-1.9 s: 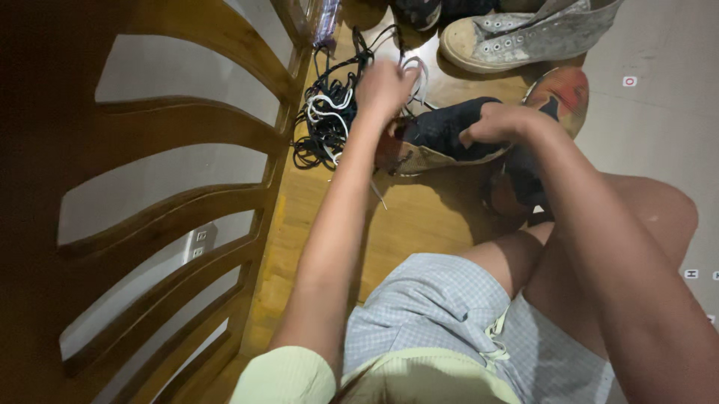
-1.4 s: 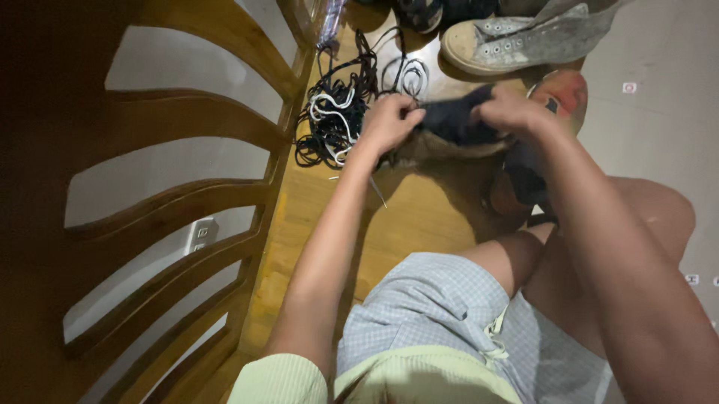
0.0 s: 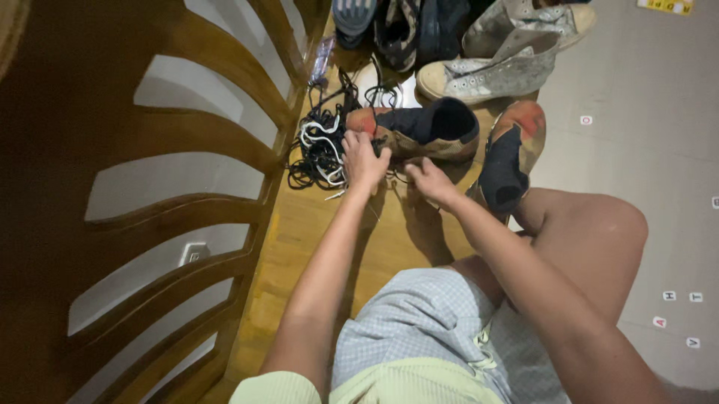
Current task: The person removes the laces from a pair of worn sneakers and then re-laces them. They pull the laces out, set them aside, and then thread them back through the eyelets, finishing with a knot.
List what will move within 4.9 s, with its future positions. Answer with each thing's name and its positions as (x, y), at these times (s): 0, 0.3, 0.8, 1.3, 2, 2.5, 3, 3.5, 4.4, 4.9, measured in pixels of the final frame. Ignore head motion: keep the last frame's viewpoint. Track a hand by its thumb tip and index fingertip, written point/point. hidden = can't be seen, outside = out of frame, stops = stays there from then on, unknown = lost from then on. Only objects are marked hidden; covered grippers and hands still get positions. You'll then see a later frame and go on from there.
tan, orange and black sneaker: (418, 129) (418, 129) (418, 129) (418, 129) (418, 129) (439, 123) (434, 107) (428, 107) stops
dark flat shoelace: (399, 177) (402, 173) (428, 127) (409, 137) (423, 183) (423, 196) (422, 192) (417, 185) (411, 173) (411, 173)
left hand: (383, 152)/(367, 141) (389, 148)/(371, 144) (440, 101)/(460, 93) (371, 54)/(391, 36) (438, 173)/(429, 182) (397, 104)/(384, 106) (393, 112)/(394, 121) (409, 97)/(413, 108) (419, 120)/(415, 135) (426, 145)/(423, 155)
right hand: (404, 168)/(408, 162) (409, 158)/(407, 169) (442, 124)/(426, 117) (432, 149)/(426, 161) (442, 97)/(423, 110) (425, 138)/(421, 144) (417, 119)/(413, 114) (430, 108)/(405, 132) (439, 95)/(435, 131) (431, 115)/(417, 130)

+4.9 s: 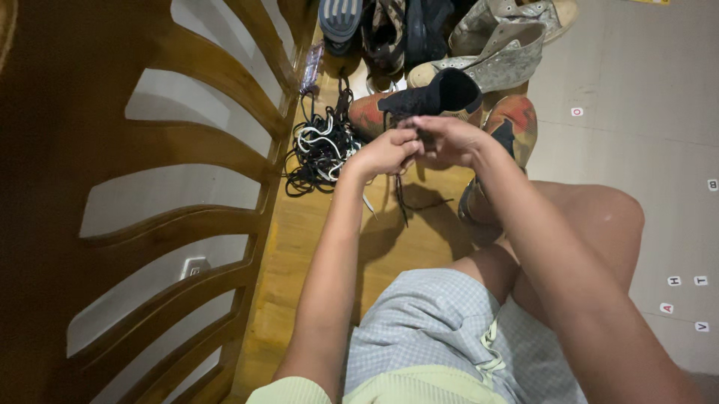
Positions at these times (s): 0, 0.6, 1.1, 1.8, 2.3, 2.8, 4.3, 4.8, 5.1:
dark flat shoelace: (404, 174) (405, 140) (403, 135) (413, 138) (413, 175) (423, 195) (422, 194) (417, 194) (422, 191)
left hand: (417, 145)/(415, 155) (376, 122)/(374, 127) (374, 109)/(375, 117) (331, 114)/(335, 119) (387, 163)/(392, 146) (394, 153)/(392, 147) (404, 135)/(407, 147) (380, 91)/(402, 91) (407, 110)/(417, 124)
right hand: (421, 115)/(407, 131) (439, 126)/(451, 134) (478, 63)/(474, 79) (478, 101)/(474, 123) (420, 141)/(423, 166) (406, 159)/(418, 170) (422, 133)/(422, 136) (418, 124)/(407, 154) (434, 81)/(406, 103)

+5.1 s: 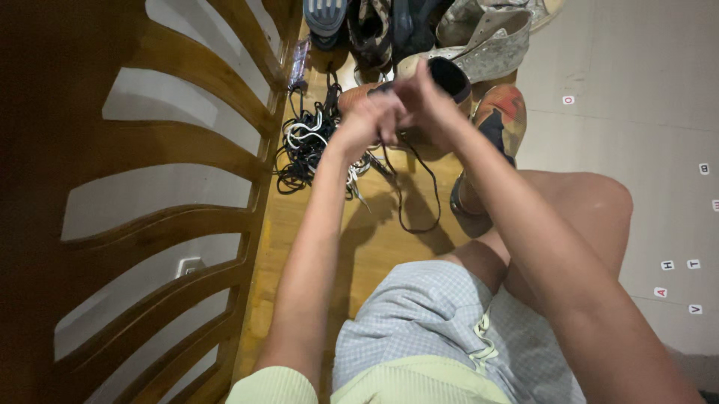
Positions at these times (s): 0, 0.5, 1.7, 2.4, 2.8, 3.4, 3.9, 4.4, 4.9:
tan, orange and black sneaker: (410, 92) (410, 92) (405, 106) (419, 143) (416, 150) (417, 155) stops
dark flat shoelace: (413, 180) (411, 183) (411, 188) (414, 208) stops
left hand: (395, 98)/(406, 112) (373, 123)/(362, 136) (354, 103)/(366, 107) (381, 112)/(381, 110) (385, 134)/(379, 132) (383, 140)/(377, 137) (390, 154)/(382, 139) (380, 145)/(374, 144) (382, 149)/(382, 148)
right hand: (421, 68)/(395, 91) (394, 121)/(399, 143) (411, 108)/(430, 106) (444, 90)/(422, 111) (408, 131)/(402, 135) (409, 136)/(411, 141) (409, 133)/(418, 140) (407, 134)/(406, 140) (405, 141)/(415, 150)

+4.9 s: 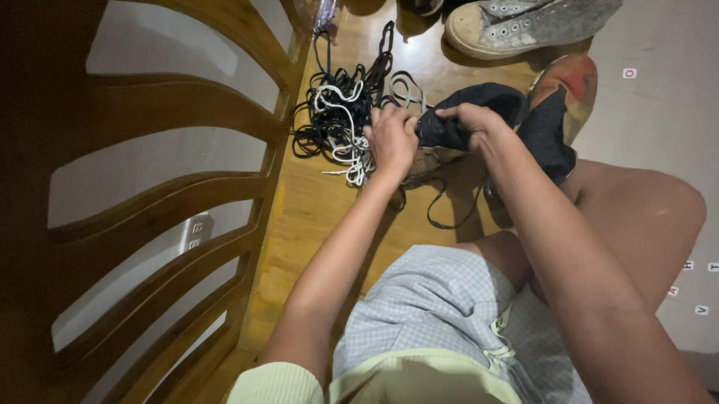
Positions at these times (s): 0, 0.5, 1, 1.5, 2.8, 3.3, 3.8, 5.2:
left hand: (413, 121)/(413, 119) (408, 121)/(415, 115) (417, 121)/(420, 121) (416, 127)/(417, 122) (430, 128)/(431, 120) (428, 123)/(426, 114) (419, 134)/(416, 121) (414, 135)/(415, 123)
right hand: (437, 112)/(445, 122) (437, 113)/(443, 122) (436, 117)/(438, 123) (432, 121)/(434, 127) (433, 117)/(430, 120) (438, 116)/(435, 116) (440, 117)/(435, 120) (431, 119)/(441, 127)

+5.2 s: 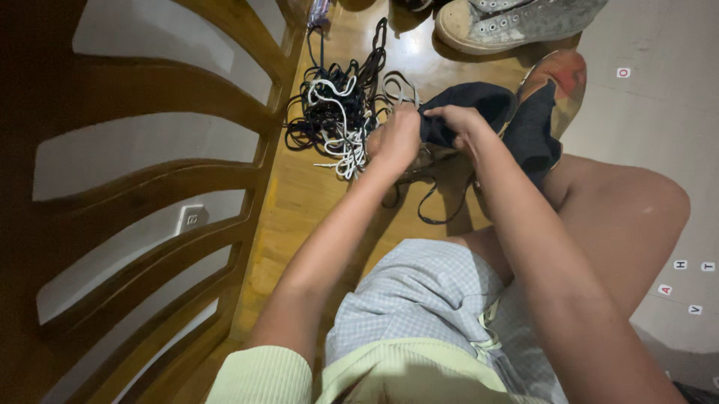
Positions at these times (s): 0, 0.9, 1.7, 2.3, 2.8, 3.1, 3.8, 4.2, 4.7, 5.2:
left hand: (412, 128)/(412, 116) (416, 120)/(413, 119) (410, 124)/(408, 119) (409, 123)/(407, 121) (412, 126)/(414, 122) (407, 123)/(406, 121) (410, 114)/(413, 102) (405, 114)/(414, 105) (405, 114)/(406, 107) (410, 106)/(414, 96)
right hand: (429, 113)/(439, 122) (427, 116)/(426, 122) (428, 117)/(429, 121) (428, 117)/(426, 122) (428, 116)/(431, 120) (426, 117)/(427, 121) (423, 113)/(419, 116) (423, 112)/(419, 115) (421, 113)/(418, 116) (430, 115)/(429, 114)

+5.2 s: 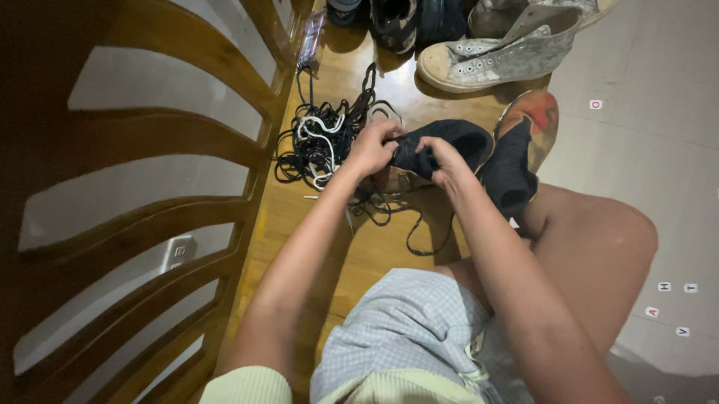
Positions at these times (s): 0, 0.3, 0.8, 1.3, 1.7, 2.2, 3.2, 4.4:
tan, orange and black sneaker: (425, 157) (424, 160) (424, 163) (430, 170) (430, 170) (429, 148) (430, 133) (434, 136)
dark flat shoelace: (416, 215) (416, 218) (416, 223) (418, 224) (403, 154) (410, 213) (409, 201) (412, 207)
left hand: (396, 142)/(400, 133) (404, 148)/(406, 141) (443, 119)/(445, 103) (411, 155)/(397, 151) (388, 60)/(395, 61) (381, 123)/(387, 116) (403, 107)/(397, 100) (395, 125)/(396, 119)
right hand: (416, 148)/(415, 146) (417, 148)/(413, 146) (416, 138)/(411, 146) (439, 118)/(463, 124) (404, 134)/(410, 135) (462, 26)/(464, 37) (423, 103)/(431, 104) (444, 74)/(453, 57)

